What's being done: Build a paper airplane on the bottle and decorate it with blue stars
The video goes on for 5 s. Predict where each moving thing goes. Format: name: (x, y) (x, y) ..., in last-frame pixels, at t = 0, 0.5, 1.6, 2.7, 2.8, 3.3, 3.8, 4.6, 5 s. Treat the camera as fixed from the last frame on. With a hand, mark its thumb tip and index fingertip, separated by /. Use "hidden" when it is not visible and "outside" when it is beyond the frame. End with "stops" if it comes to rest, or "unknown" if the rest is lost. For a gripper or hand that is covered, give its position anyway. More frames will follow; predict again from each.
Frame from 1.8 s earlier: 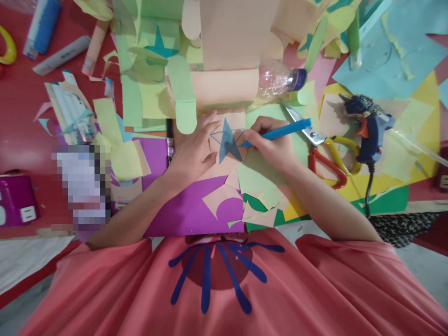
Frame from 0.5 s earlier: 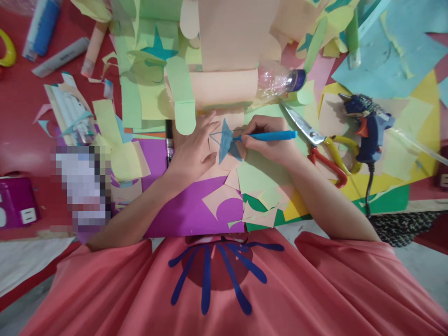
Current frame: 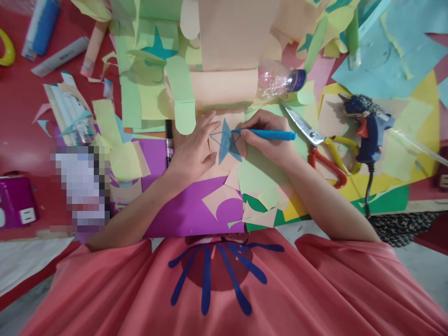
blue marker pen: (266, 134) (267, 136) (269, 136) (275, 132) (273, 132) (269, 134) (273, 131) (279, 129) (271, 136)
right hand: (238, 133)/(244, 135) (238, 138)/(250, 141) (239, 138)/(253, 142) (242, 132)/(255, 138) (243, 130)/(253, 135) (242, 133)/(250, 137) (247, 130)/(252, 135) (251, 133)/(257, 137) (247, 135)/(254, 139)

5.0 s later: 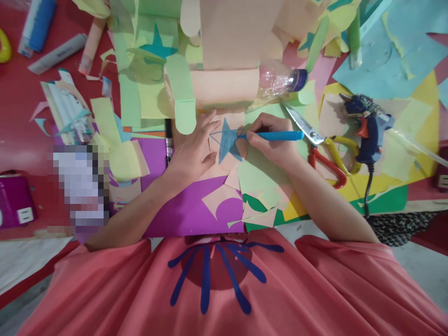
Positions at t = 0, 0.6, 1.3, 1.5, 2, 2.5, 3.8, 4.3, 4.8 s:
blue marker pen: (272, 136) (274, 133) (274, 133) (270, 135) (273, 133) (272, 134) (272, 136) (269, 133) (246, 141)
left hand: (208, 153)/(222, 125) (209, 152)/(223, 124) (208, 152)/(223, 125) (209, 153)/(222, 125) (208, 152)/(222, 125) (208, 152)/(222, 124) (208, 153)/(222, 125) (215, 156)/(224, 126) (218, 157)/(224, 124)
right hand: (248, 135)/(254, 139) (248, 129)/(257, 134) (249, 131)/(255, 134) (245, 132)/(252, 136) (246, 131)/(253, 135) (247, 133)/(254, 137) (246, 134)/(253, 139) (243, 134)/(246, 131) (229, 144)/(234, 140)

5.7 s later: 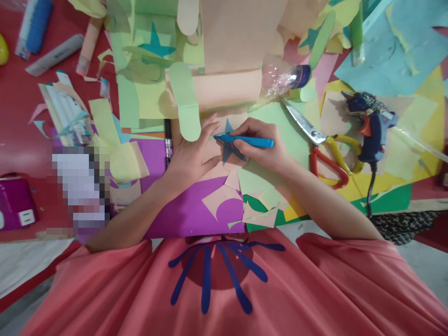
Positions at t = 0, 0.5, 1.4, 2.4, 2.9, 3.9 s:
right hand: (232, 144)/(234, 142) (234, 142)/(236, 142) (233, 143)/(238, 143) (236, 143)/(242, 143) (238, 140)/(243, 138) (242, 144)/(245, 144)

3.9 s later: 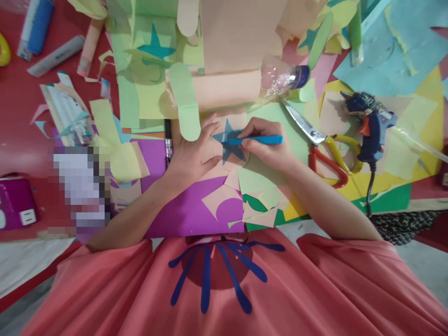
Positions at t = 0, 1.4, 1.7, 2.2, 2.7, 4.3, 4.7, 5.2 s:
blue marker pen: (253, 141) (255, 136) (253, 135) (284, 127) (326, 70) (280, 121) (254, 146) (324, 119)
plastic bottle airplane with paper wings: (236, 91) (236, 91) (236, 91) (236, 91) (233, 88) (216, 75) (217, 71) (218, 67)
left hand: (216, 157)/(223, 124) (215, 158)/(223, 124) (215, 158)/(223, 124) (215, 158)/(221, 125) (214, 157)/(220, 125) (232, 177)/(231, 126) unknown
right hand: (242, 144)/(245, 144) (242, 137)/(246, 137) (240, 138)/(244, 138) (277, 118)/(273, 115) (291, 94)/(315, 56) (249, 142)/(264, 119) (236, 174)/(236, 147) (329, 154)/(321, 99)

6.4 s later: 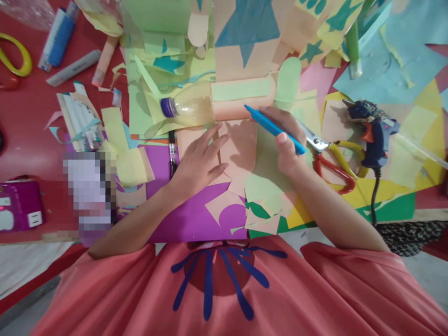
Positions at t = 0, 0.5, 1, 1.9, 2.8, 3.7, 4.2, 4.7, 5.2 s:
blue marker pen: (274, 130) (279, 144) (254, 150) (254, 150) (281, 142) (289, 137) (292, 147) (284, 149) (286, 150)
left hand: (228, 166)/(231, 137) (225, 167)/(228, 132) (225, 168)/(227, 129) (223, 166)/(225, 129) (222, 167)/(224, 132) (222, 167)/(227, 130) stops
right hand: (279, 140)/(257, 116) (255, 141)/(251, 143) (234, 151)/(234, 150) (236, 151)/(236, 154) (260, 144)/(267, 147) (272, 124)/(259, 128) (264, 139)/(264, 142) (260, 146)/(262, 148) (262, 146)/(262, 148)

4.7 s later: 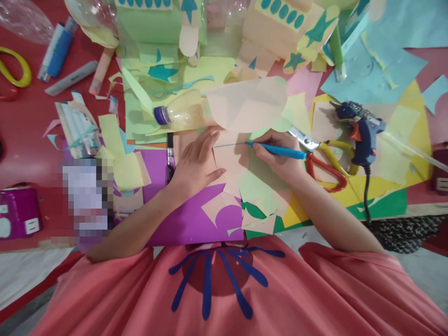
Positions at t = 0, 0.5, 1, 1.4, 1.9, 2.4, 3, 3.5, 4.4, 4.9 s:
blue marker pen: (277, 150) (278, 151) (272, 158) (264, 169) (255, 181) (252, 186) (264, 149) (257, 141) (255, 148) (254, 156)
right hand: (253, 148)/(255, 150) (255, 148)/(256, 150) (250, 153)/(253, 156) (242, 164)/(246, 169) (234, 176)/(238, 183) (232, 182)/(232, 188) (244, 147)/(242, 145) (241, 141)/(241, 137) (238, 149)/(236, 147) (237, 158)/(234, 159)

